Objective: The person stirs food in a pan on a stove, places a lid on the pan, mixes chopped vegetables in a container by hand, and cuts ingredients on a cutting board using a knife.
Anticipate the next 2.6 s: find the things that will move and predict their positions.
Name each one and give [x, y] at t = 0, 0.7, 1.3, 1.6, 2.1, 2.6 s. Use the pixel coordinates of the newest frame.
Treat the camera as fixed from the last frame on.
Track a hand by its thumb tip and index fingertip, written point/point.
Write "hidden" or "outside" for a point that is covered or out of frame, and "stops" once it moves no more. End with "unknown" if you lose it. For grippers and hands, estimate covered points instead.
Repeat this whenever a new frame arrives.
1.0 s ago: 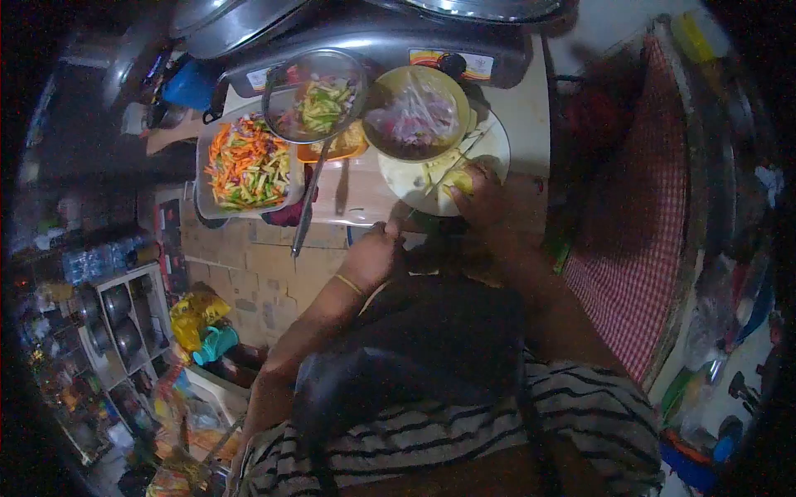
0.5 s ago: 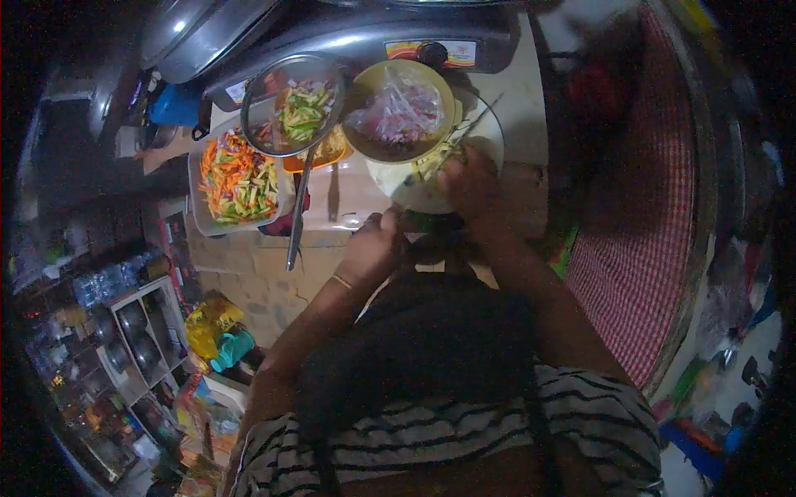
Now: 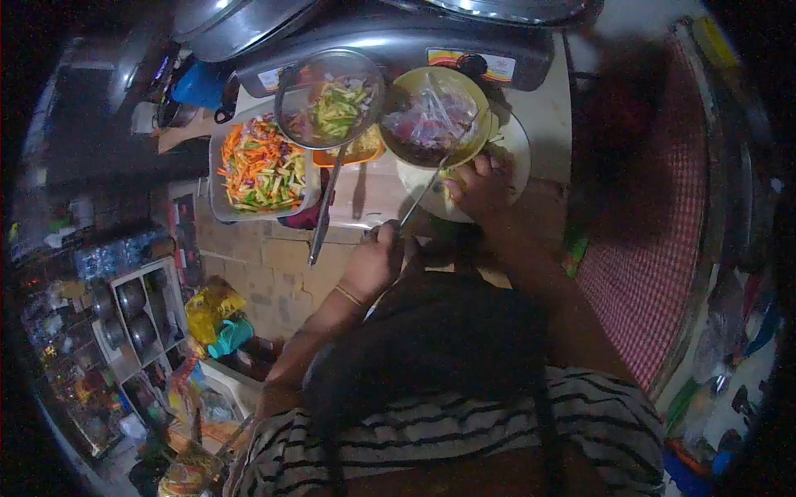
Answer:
long kitchen knife: [419, 199] [431, 198] [436, 197] stops
right hand: [447, 187]/[454, 171] [468, 192]/[481, 168] [467, 193]/[479, 166] [465, 194]/[474, 169] [469, 195]/[487, 168] [467, 197]/[479, 174]

